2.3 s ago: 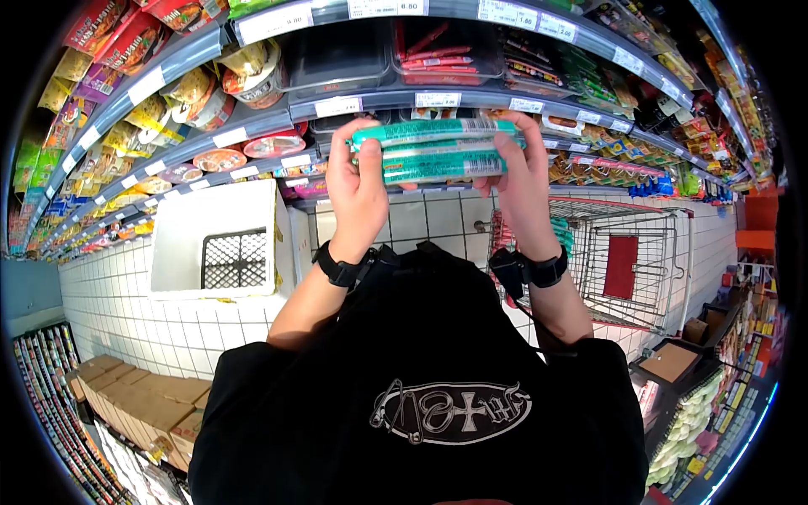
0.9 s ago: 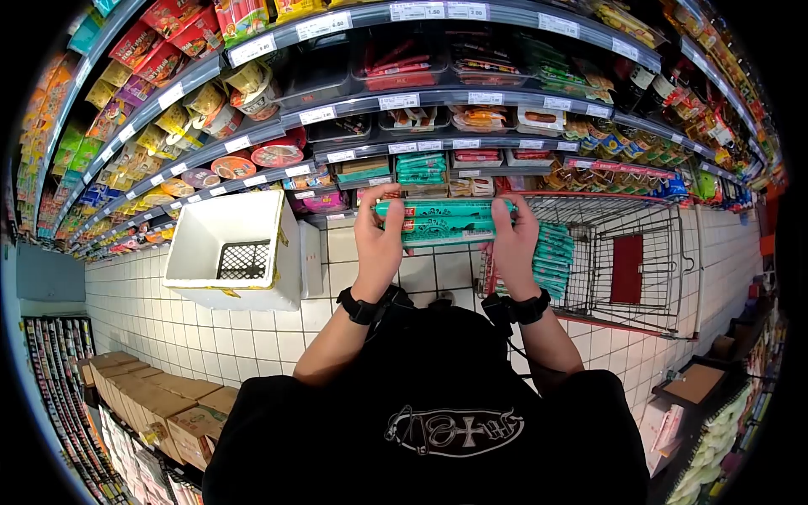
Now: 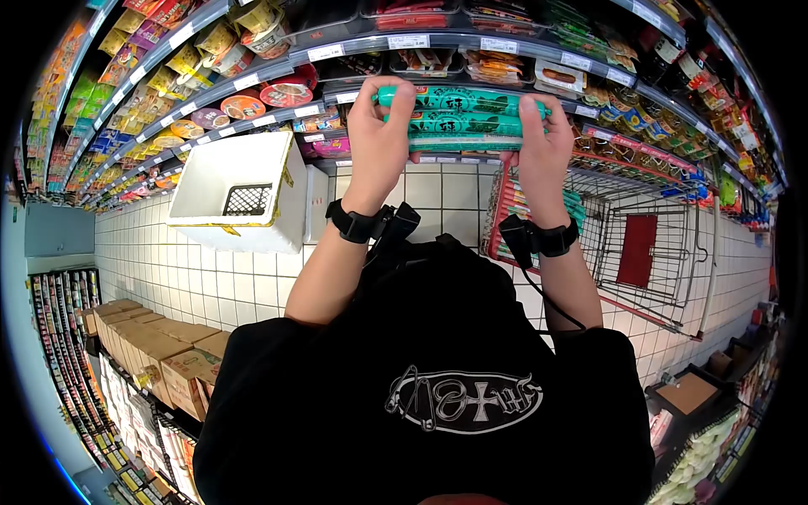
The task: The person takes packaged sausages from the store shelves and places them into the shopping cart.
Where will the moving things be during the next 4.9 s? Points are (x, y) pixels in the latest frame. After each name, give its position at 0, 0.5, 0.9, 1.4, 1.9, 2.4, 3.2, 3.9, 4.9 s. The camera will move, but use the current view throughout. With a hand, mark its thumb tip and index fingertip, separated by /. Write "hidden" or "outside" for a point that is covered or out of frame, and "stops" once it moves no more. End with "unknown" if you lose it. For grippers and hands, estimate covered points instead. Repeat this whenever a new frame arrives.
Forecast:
bunch of teal-wrapped sausages: (462, 117) (483, 127) (474, 126) (482, 157) (527, 194) (567, 233) (557, 238) stops
left hand: (409, 79)/(413, 93) (441, 75)/(436, 107) (427, 82)/(435, 107) (459, 107)/(453, 126) (519, 155)/(513, 164) (562, 214)/(555, 218) (551, 227)/(541, 220) (549, 233)/(540, 218) (552, 195)/(549, 193)
right hand: (526, 94)/(517, 97) (536, 113)/(524, 118) (501, 144)/(533, 108) (504, 170)/(524, 161) (554, 203)/(560, 199) (582, 232)/(581, 233) (570, 238)/(571, 237) (570, 242)/(577, 238) (585, 244)/(586, 242)

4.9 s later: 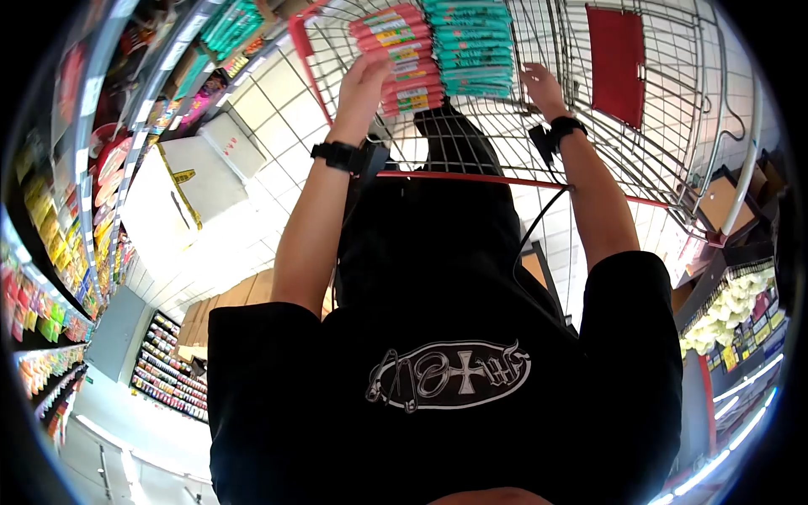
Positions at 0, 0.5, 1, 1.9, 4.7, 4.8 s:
left hand: (389, 61)/(391, 52) (226, 224)/(227, 214) (223, 220)/(225, 213) (240, 88)/(233, 78) unknown
right hand: (519, 70)/(524, 62) (432, 113)/(428, 101) (322, 127)/(319, 114) (268, 51)/(277, 35) unknown

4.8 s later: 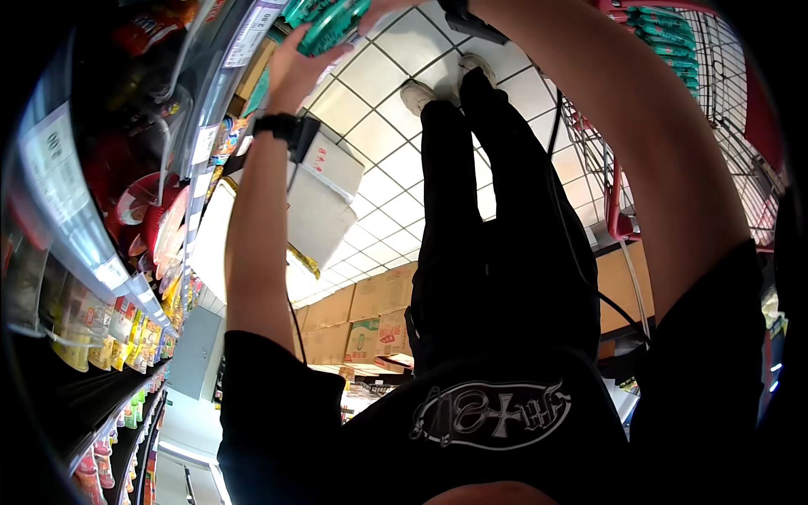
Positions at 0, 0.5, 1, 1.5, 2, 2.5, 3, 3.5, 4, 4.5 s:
bunch of teal-wrapped sausages: (333, 23) (330, 257) outside outside outside outside outside outside outside outside
left hand: (351, 46)/(329, 29) (333, 264)/(295, 221) outside/(252, 494) outside outside outside outside outside outside/(287, 490) outside/(257, 492)
right hand: (365, 24)/outside (348, 293)/(317, 227) outside outside outside outside outside outside outside outside

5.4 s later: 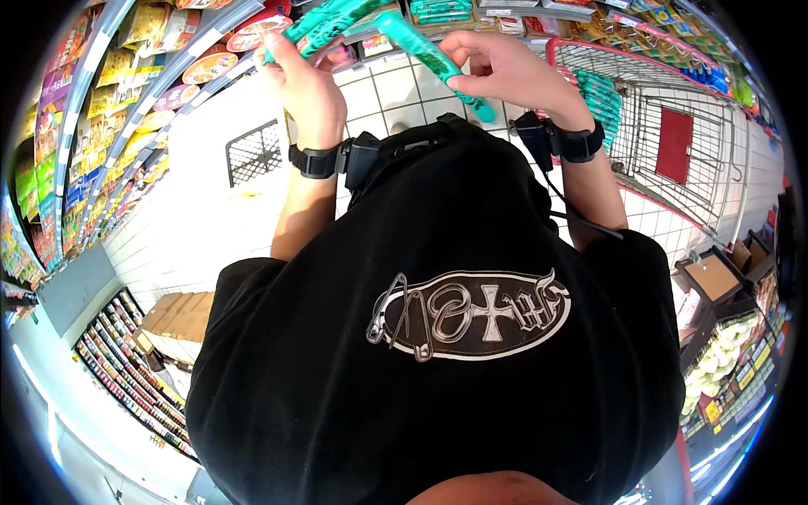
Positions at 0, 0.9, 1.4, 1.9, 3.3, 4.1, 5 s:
bunch of teal-wrapped sausages: (353, 25) (411, 21) (478, 25) (490, 41) (395, 75) (409, 71) (405, 80)
left hand: (276, 36)/(286, 30) (320, 10)/(330, 10) (381, 8)/(390, 5) (409, 26)/(410, 21) (307, 65)/(331, 58) (327, 55)/(347, 48) (328, 60)/(350, 64)
right hand: (447, 83)/(437, 60) (482, 56)/(473, 33) (530, 48)/(524, 16) (540, 50)/outside (461, 44)/(449, 28) (466, 51)/(471, 28) (458, 57)/(461, 39)

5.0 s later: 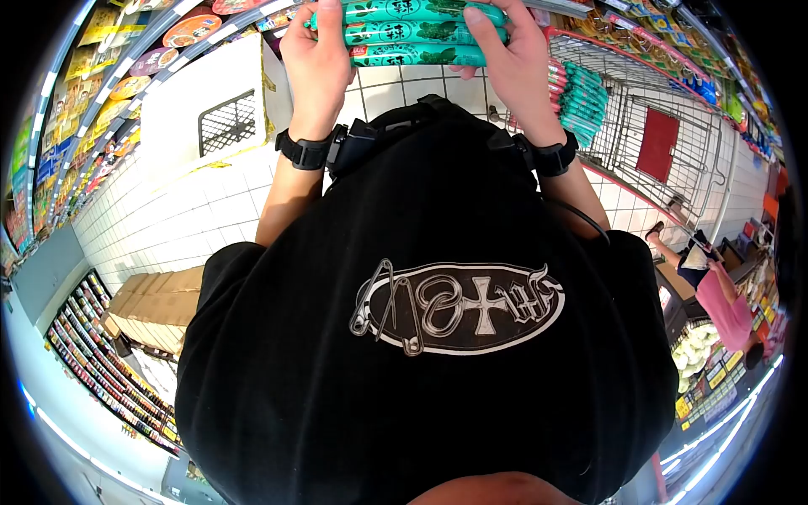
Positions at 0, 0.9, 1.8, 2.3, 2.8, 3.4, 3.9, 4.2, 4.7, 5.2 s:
bunch of teal-wrapped sausages: (408, 33) (401, 29) (406, 46) (410, 47) (388, 42) (384, 39) (386, 39) (393, 39) (407, 43) (407, 39)
left hand: (327, 5)/(349, 13) (326, 8)/(337, 16) (327, 20)/(351, 30) (338, 20)/(355, 30) (311, 21)/(331, 25) (306, 21)/(333, 24) (303, 19)/(335, 16) (311, 19)/(343, 22) (327, 18)/(355, 22) (316, 15)/(356, 16)
right hand: (468, 15)/outside (467, 5)/(462, 0) (466, 19)/(465, 13) (470, 18)/(466, 18) (435, 47)/outside (436, 33)/outside (448, 33)/outside (454, 28)/outside (466, 31)/(465, 2) (467, 51)/(488, 4)

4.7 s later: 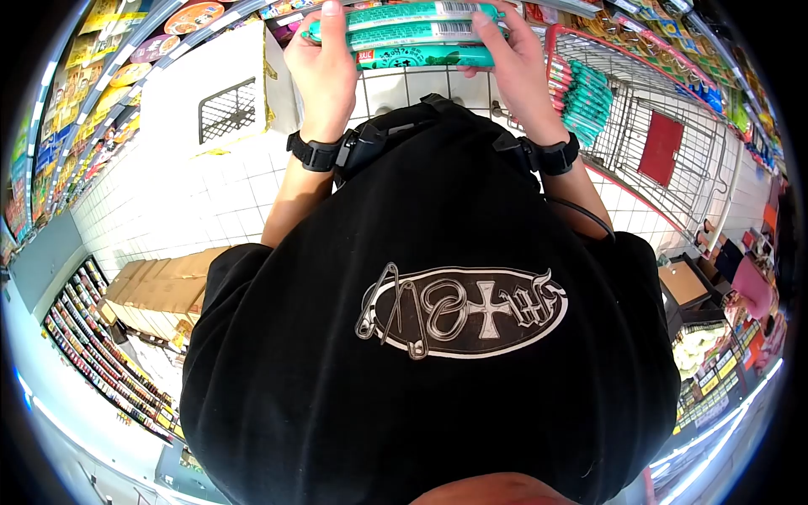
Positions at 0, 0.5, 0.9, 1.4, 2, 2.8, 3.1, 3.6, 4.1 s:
bunch of teal-wrapped sausages: (410, 34) (410, 30) (422, 31) (430, 16) (445, 12) (522, 21) (550, 23) (566, 38) (574, 48)
left hand: (328, 7)/(357, 11) (317, 3)/(358, 5) outside/(375, 11) outside outside outside outside outside/(525, 1) (543, 1)/(533, 14)
right hand: (471, 24)/outside (472, 44)/outside (482, 45)/(496, 4) (491, 49)/outside (510, 35)/(516, 8) (587, 21)/(571, 8) (604, 23)/(588, 15) (614, 36)/(596, 25) (618, 47)/(607, 32)

